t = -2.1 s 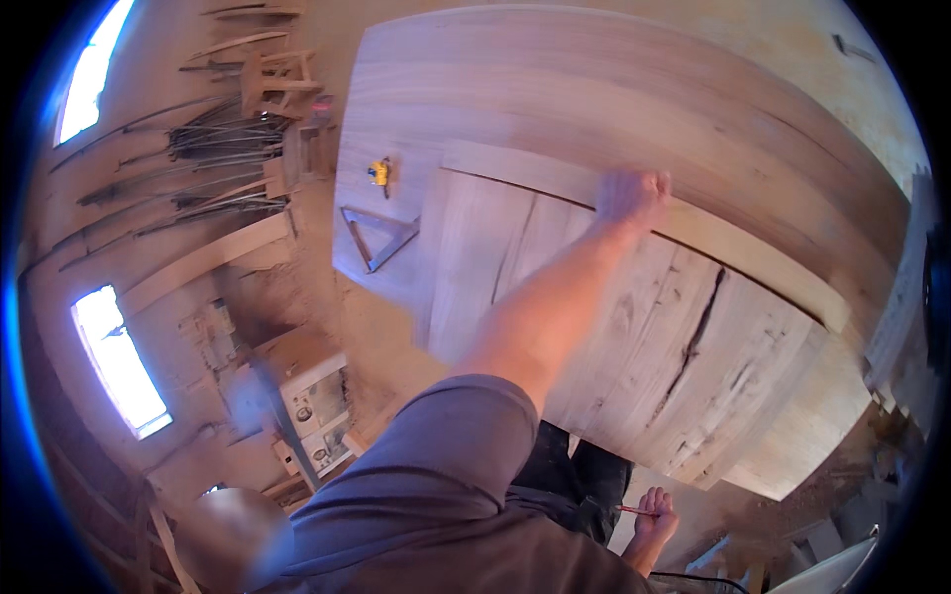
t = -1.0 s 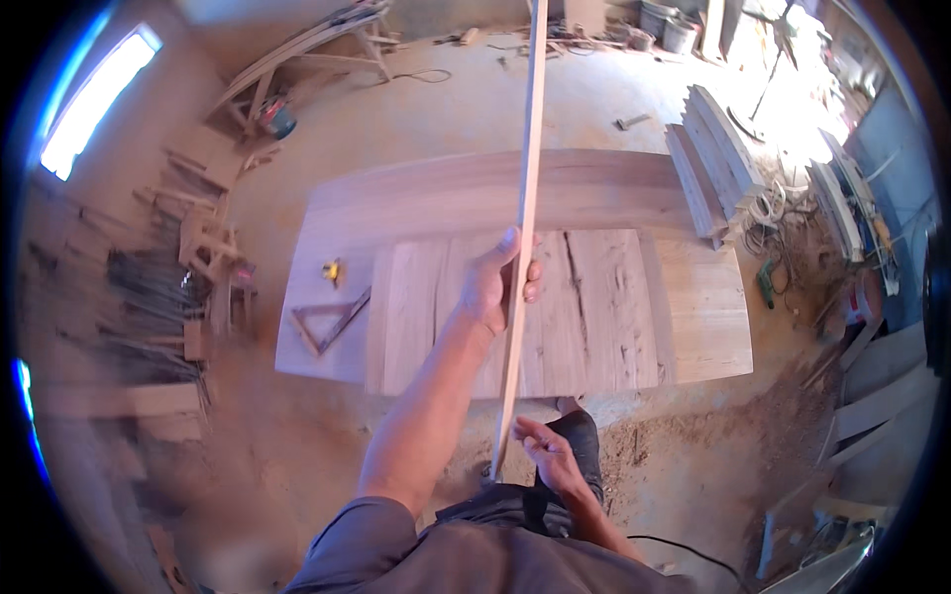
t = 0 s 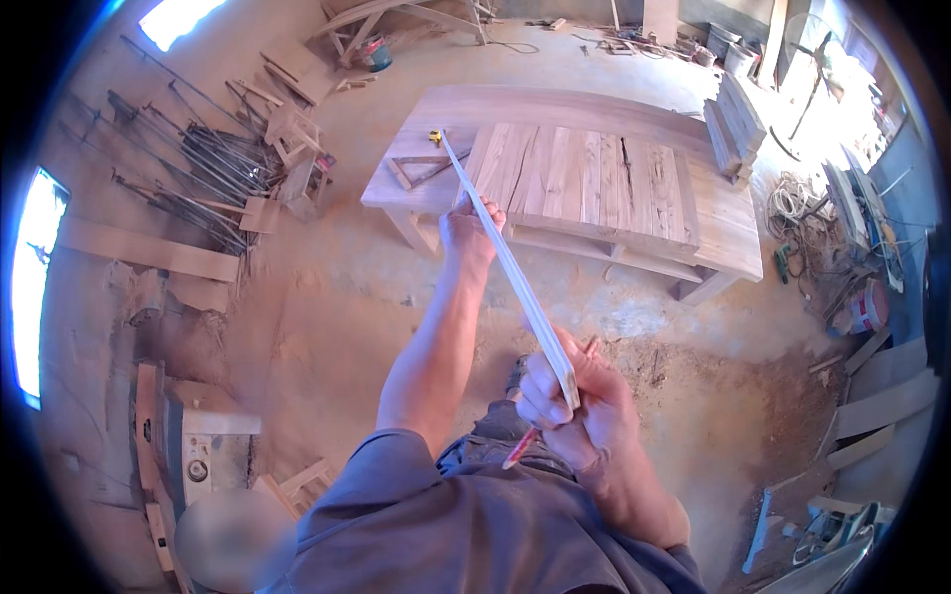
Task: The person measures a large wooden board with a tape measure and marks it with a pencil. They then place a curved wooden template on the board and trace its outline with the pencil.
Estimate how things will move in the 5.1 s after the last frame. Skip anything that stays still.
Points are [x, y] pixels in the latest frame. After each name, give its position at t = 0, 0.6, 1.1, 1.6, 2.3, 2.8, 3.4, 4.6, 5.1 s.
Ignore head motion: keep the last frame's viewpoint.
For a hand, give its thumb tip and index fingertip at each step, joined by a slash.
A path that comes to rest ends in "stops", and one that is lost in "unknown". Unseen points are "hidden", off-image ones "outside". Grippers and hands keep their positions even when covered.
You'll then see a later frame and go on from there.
curved wooden template strip: [495, 238] [481, 270] [568, 259] [606, 245] [592, 179] [588, 163] [584, 170] [582, 167] [599, 171]
red pencil: [538, 428] [575, 339] [686, 356] [733, 310] [738, 242] [725, 209] [723, 210] [724, 211] [714, 198]
left hand: [469, 194]/[475, 198] [394, 242]/[396, 244] [485, 223]/[492, 227] [486, 225]/[490, 224] [477, 161]/[469, 164] [478, 143]/[476, 149] [472, 154]/[465, 158] [481, 149]/[459, 146] [473, 157]/[457, 154]
right hand: [573, 339]/[526, 317] [600, 273]/[575, 268] [702, 327]/[697, 327] [737, 280]/[736, 280] [738, 217]/[738, 220] [717, 192]/[716, 197] [709, 198]/[712, 204] stops

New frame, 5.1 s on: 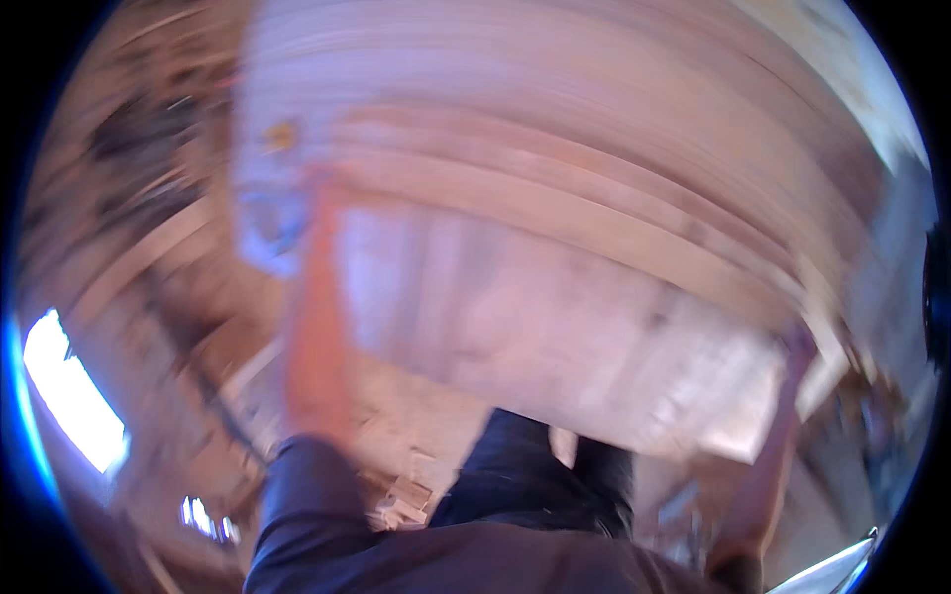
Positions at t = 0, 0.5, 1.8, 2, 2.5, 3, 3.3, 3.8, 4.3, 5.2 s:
curved wooden template strip: [587, 223] [590, 221] [592, 225] [592, 225] [593, 225] [592, 229] [591, 228] [590, 229] [589, 228] [561, 207]
red pencil: [783, 326] [780, 319] [761, 341] [761, 341] [762, 339] [761, 339] [761, 338] [763, 338] [764, 337] [783, 330]
left hand: [325, 159]/[300, 151] [289, 155]/[273, 152] [284, 153]/[268, 150] [284, 152]/[268, 150] [282, 153]/[268, 150] [280, 155]/[267, 153] [278, 155]/[267, 153] [277, 155]/[263, 155] [275, 157]/[265, 155] [321, 156]/[298, 154]

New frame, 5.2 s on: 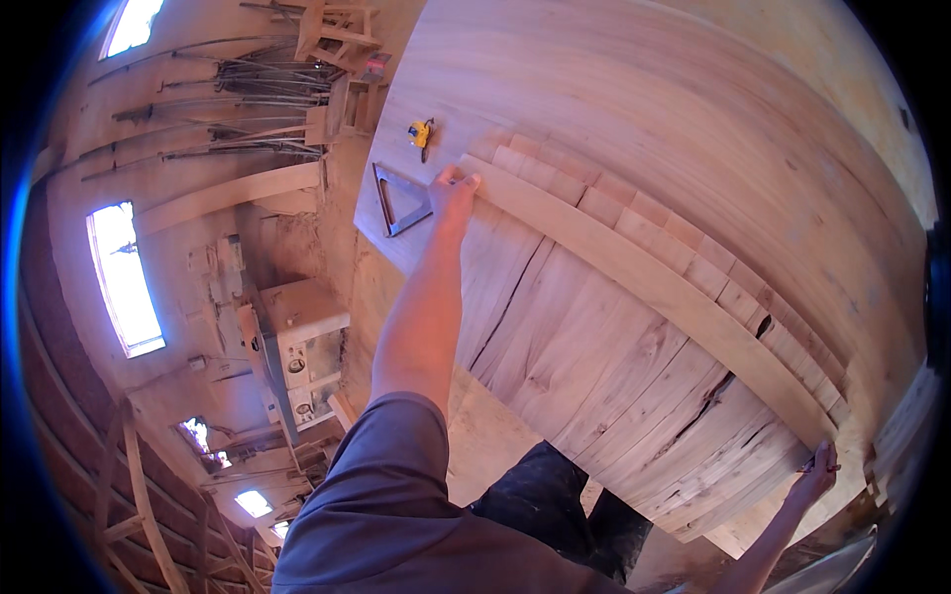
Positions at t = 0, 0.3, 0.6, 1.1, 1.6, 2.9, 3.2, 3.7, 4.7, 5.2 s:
curved wooden template strip: [669, 294] [663, 291] [664, 290] [663, 289] [663, 288] [690, 321] [709, 332] [712, 336] [681, 321] [661, 284]
red pencil: [820, 468] [821, 470] [820, 470] [820, 472] [821, 471] hidden [817, 454] [814, 456] [809, 484] [737, 301]
left hand: [476, 177]/[455, 167] [479, 179]/[458, 168] [475, 177]/[466, 180] [478, 175]/[456, 166] [478, 175]/[467, 175] [518, 216]/[502, 206] [560, 222]/[515, 194] [561, 221]/[510, 189] [571, 239]/[533, 200] [609, 255]/[551, 213]
right hand: [825, 444]/[824, 438] [824, 447]/[825, 440] [824, 447]/[825, 441] [826, 447]/[827, 440] [827, 448]/[827, 441] [812, 444]/[816, 436] [815, 438]/[817, 432] [814, 437]/[817, 432] [851, 464]/[849, 452] [789, 287]/[749, 290]

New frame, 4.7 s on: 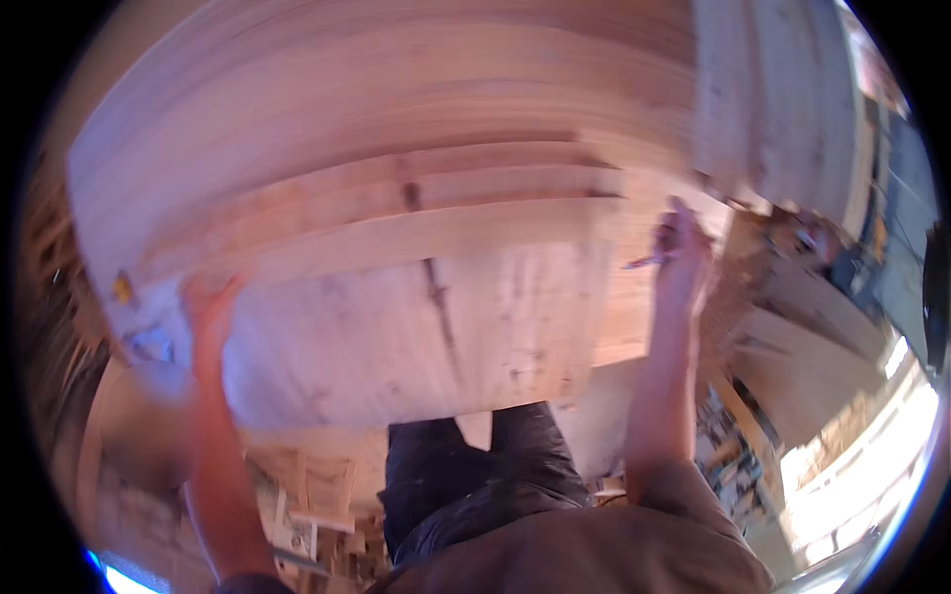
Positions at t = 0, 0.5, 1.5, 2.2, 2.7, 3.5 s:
curved wooden template strip: [394, 238] [322, 242] [319, 230] [297, 257] [316, 250] [341, 246]
red pencil: [648, 260] [338, 217] [155, 269] [270, 231] [322, 251] [458, 207]
left hand: [244, 273]/[204, 269] [270, 261]/[217, 269] [256, 262]/[204, 265] [274, 266]/[218, 274] [267, 270]/[210, 280] [263, 271]/[223, 283]
right hand: [682, 209]/[670, 199] [359, 159]/[347, 193] [157, 277]/[157, 265] [272, 234]/[270, 226] [332, 259]/[329, 244] [454, 217]/[442, 198]

